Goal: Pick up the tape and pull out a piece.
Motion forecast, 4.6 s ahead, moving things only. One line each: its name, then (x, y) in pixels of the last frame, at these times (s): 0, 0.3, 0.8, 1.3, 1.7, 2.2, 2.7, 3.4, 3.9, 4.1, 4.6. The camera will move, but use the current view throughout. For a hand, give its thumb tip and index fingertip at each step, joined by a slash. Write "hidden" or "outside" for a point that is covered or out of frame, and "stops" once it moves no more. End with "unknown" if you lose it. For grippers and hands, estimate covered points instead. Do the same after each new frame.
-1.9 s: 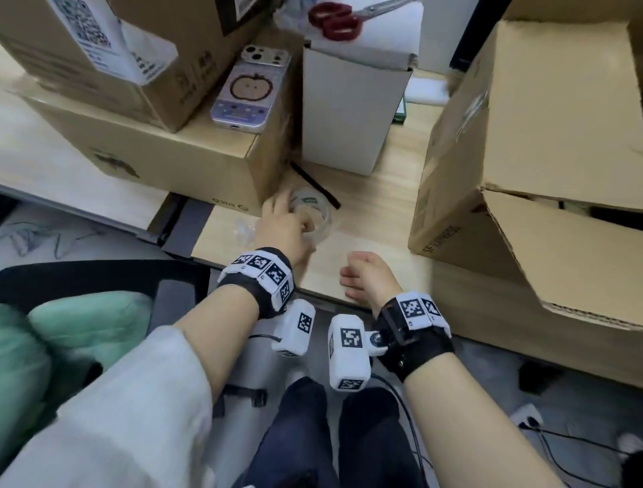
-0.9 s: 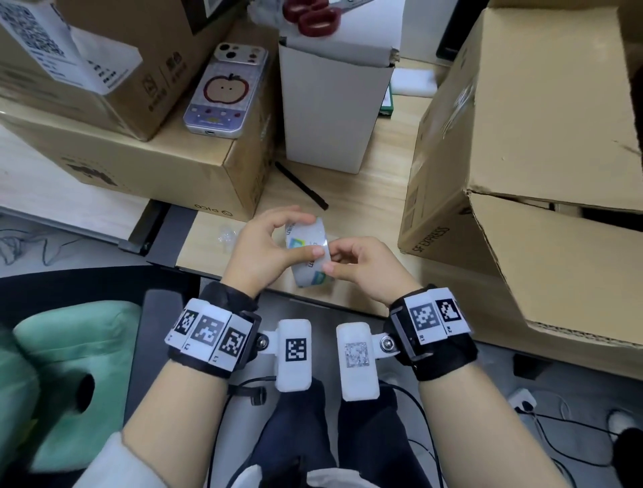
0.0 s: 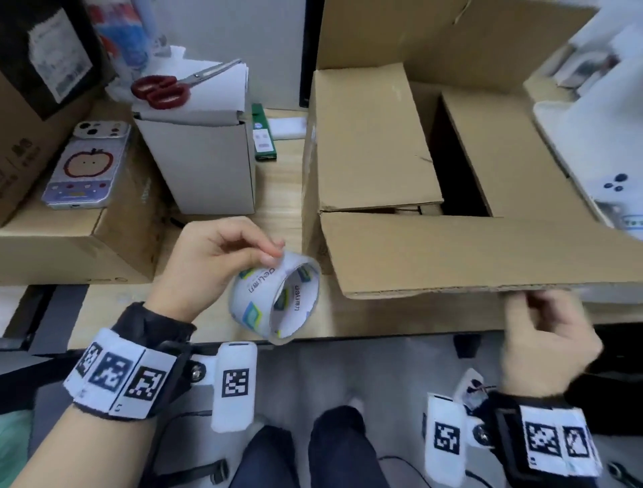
roll of clear packing tape: (275, 298) (352, 272) (418, 198) (428, 207) (460, 192) (410, 184) (415, 190) (498, 132) (601, 126) (570, 180) (517, 193)
large brown SF cardboard box: (442, 181) (441, 156) (443, 166) (448, 162) (458, 154) (477, 143) (480, 147) (583, 117) stops
left hand: (279, 262)/(280, 261) (330, 204)/(319, 202) (421, 133)/(419, 131) (414, 154)/(420, 154) (453, 151)/(469, 143) (408, 153)/(411, 129) (411, 144)/(414, 131) (495, 62)/(497, 57) outside outside (436, 30)/(440, 36)
right hand: (509, 279)/(508, 292) (597, 166)/(585, 162) (464, 160)/(467, 120) (459, 160)/(458, 126) (421, 96)/(413, 64) (425, 89)/(447, 82) (442, 78)/(433, 81) (600, 101)/(507, 142) (594, 152)/(575, 144) (570, 173)/(544, 188) (510, 183)/(493, 200)

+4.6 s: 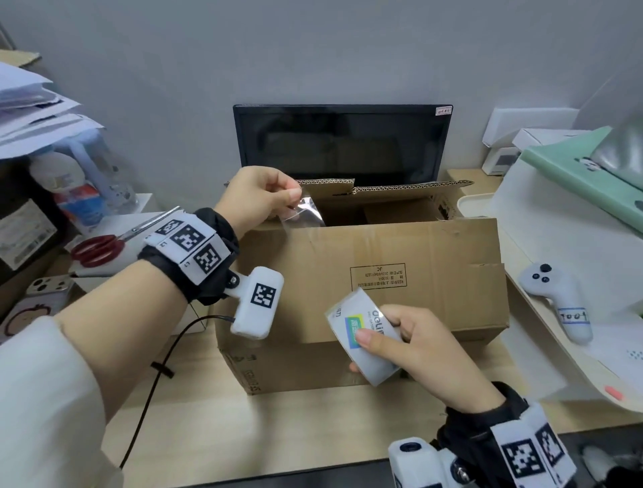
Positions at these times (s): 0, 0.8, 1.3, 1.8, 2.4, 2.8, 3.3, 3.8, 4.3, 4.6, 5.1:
roll of clear packing tape: (366, 335) outside outside outside outside outside outside outside outside outside outside
large brown SF cardboard box: (360, 282) (372, 350) (353, 375) (363, 371) (362, 357) (360, 357) (364, 368) (362, 360) (376, 415) (361, 369) (355, 349)
left hand: (300, 187)/(301, 194) (296, 308)/(298, 286) (300, 451)/(300, 441) (351, 420)/(350, 425) (353, 417)/(351, 417) (351, 409)/(358, 322) (354, 419)/(371, 332) (349, 412)/(347, 303) outside (265, 464)/(295, 483) (277, 438)/outside
right hand: (349, 331)/(352, 340) outside outside outside outside outside outside outside outside outside outside

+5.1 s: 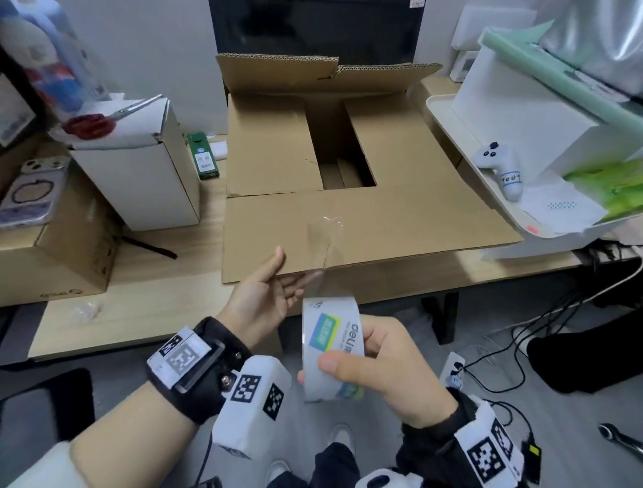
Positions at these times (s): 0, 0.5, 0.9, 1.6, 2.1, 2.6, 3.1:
roll of clear packing tape: (334, 348) (315, 334) (311, 318) (310, 198) (305, 147) (298, 137) (295, 147)
large brown SF cardboard box: (344, 176) (345, 171) (345, 171) (366, 135) (348, 141) stops
left hand: (284, 247)/(296, 262) (332, 296)/(336, 277) (319, 331)/(334, 272) (325, 186)/(310, 190) (292, 97)/(314, 157) (283, 99)/(312, 138) (291, 111)/(308, 145)
right hand: (324, 365)/(311, 355) (300, 354)/(298, 348) (299, 348)/(305, 344) (297, 110)/(303, 109) (286, 97)/(292, 99) (288, 123)/(286, 109) (293, 125)/(287, 111)

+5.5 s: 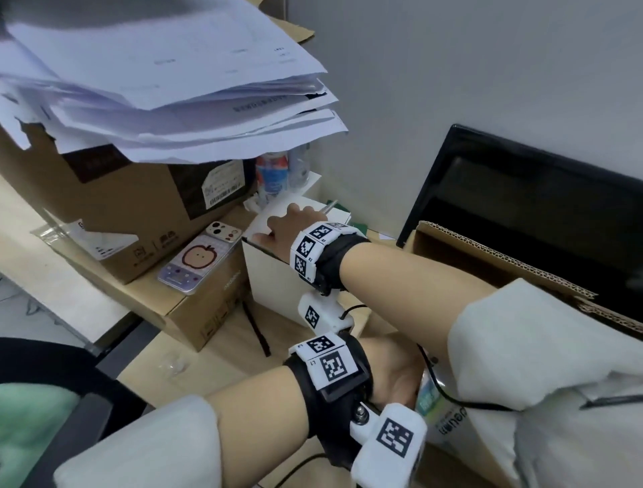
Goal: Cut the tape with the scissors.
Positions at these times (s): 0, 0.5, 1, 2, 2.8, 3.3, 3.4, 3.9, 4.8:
roll of clear packing tape: hidden hidden (444, 406) (444, 411) (440, 422) (433, 445) (427, 441) (427, 450) (431, 441)
red-handled scissors: (323, 210) (308, 205) (439, 252) (619, 445) (579, 415) (586, 445) (581, 452) (477, 304) (487, 333)
right hand: (258, 240)/(275, 229) (311, 226)/(310, 220) (456, 289)/(432, 259) outside/(573, 453) (611, 401)/(548, 419) outside/(555, 441) outside/(551, 441) (473, 317)/(482, 290) (470, 365)/(488, 337)

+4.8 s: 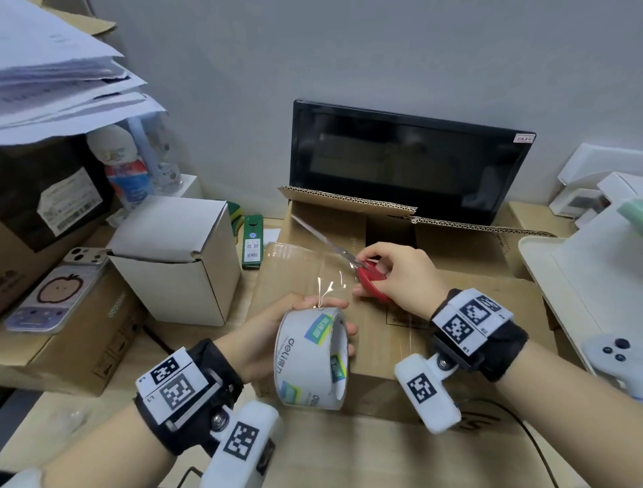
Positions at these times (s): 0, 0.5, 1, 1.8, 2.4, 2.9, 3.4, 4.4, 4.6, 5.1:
roll of clear packing tape: (311, 358) (356, 312) (342, 374) (349, 381) (341, 370) (326, 342) (327, 344) (324, 334) (329, 340) (342, 362)
red-handled scissors: (352, 262) (411, 273) (452, 277) (412, 256) (452, 241) (423, 323) (413, 316) (419, 310) (439, 268) (398, 250)
left hand: (325, 307)/(347, 308) (358, 267)/(374, 260) (379, 325)/(393, 323) (385, 342)/(392, 361) (365, 326)/(374, 331) (344, 300)/(351, 300) (345, 302)/(356, 301) (339, 294)/(348, 294) (352, 303)/(357, 297) (361, 320)/(378, 316)
right hand: (343, 291)/(353, 264) (428, 298)/(386, 272) (416, 306)/(422, 283) (380, 302)/(386, 264) (431, 257)/(421, 255) (419, 348)/(399, 332) (411, 345)/(395, 319) (414, 345)/(401, 314) (420, 276)/(411, 280) (374, 290)/(380, 260)

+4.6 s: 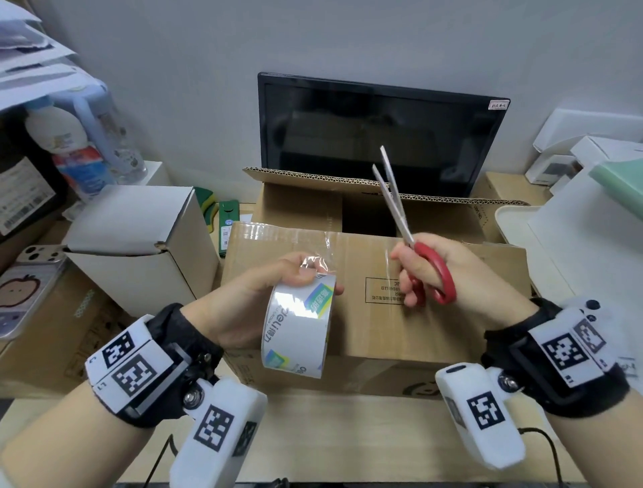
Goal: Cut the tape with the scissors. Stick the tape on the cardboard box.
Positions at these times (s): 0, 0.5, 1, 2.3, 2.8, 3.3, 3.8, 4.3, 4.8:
roll of clear packing tape: (298, 325) (314, 346) (294, 360) (244, 262) (247, 266) (264, 259) (384, 278) (477, 310) (559, 337)
red-handled scissors: (411, 242) (369, 226) (372, 221) (339, 224) (360, 236) (425, 250) (527, 353) (487, 404) (635, 485)
large brown SF cardboard box: (377, 284) (377, 284) (377, 284) (360, 281) (361, 282) (368, 298) stops
left hand: (318, 284)/(328, 278) (331, 302)/(351, 297) (324, 314)/(344, 318) (266, 220)/(281, 238) (268, 228)/(287, 234) (288, 224)/(293, 232) (428, 237)/(409, 261) (507, 272)/(490, 266) (566, 289)/(528, 288)
right hand: (392, 252)/(384, 256) (346, 270)/(351, 238) (350, 257)/(356, 229) (324, 246)/(336, 230) (337, 256)/(364, 243) (389, 279)/(426, 250) (518, 339)/(527, 360) (505, 410)/(495, 404) (544, 395)/(571, 322)

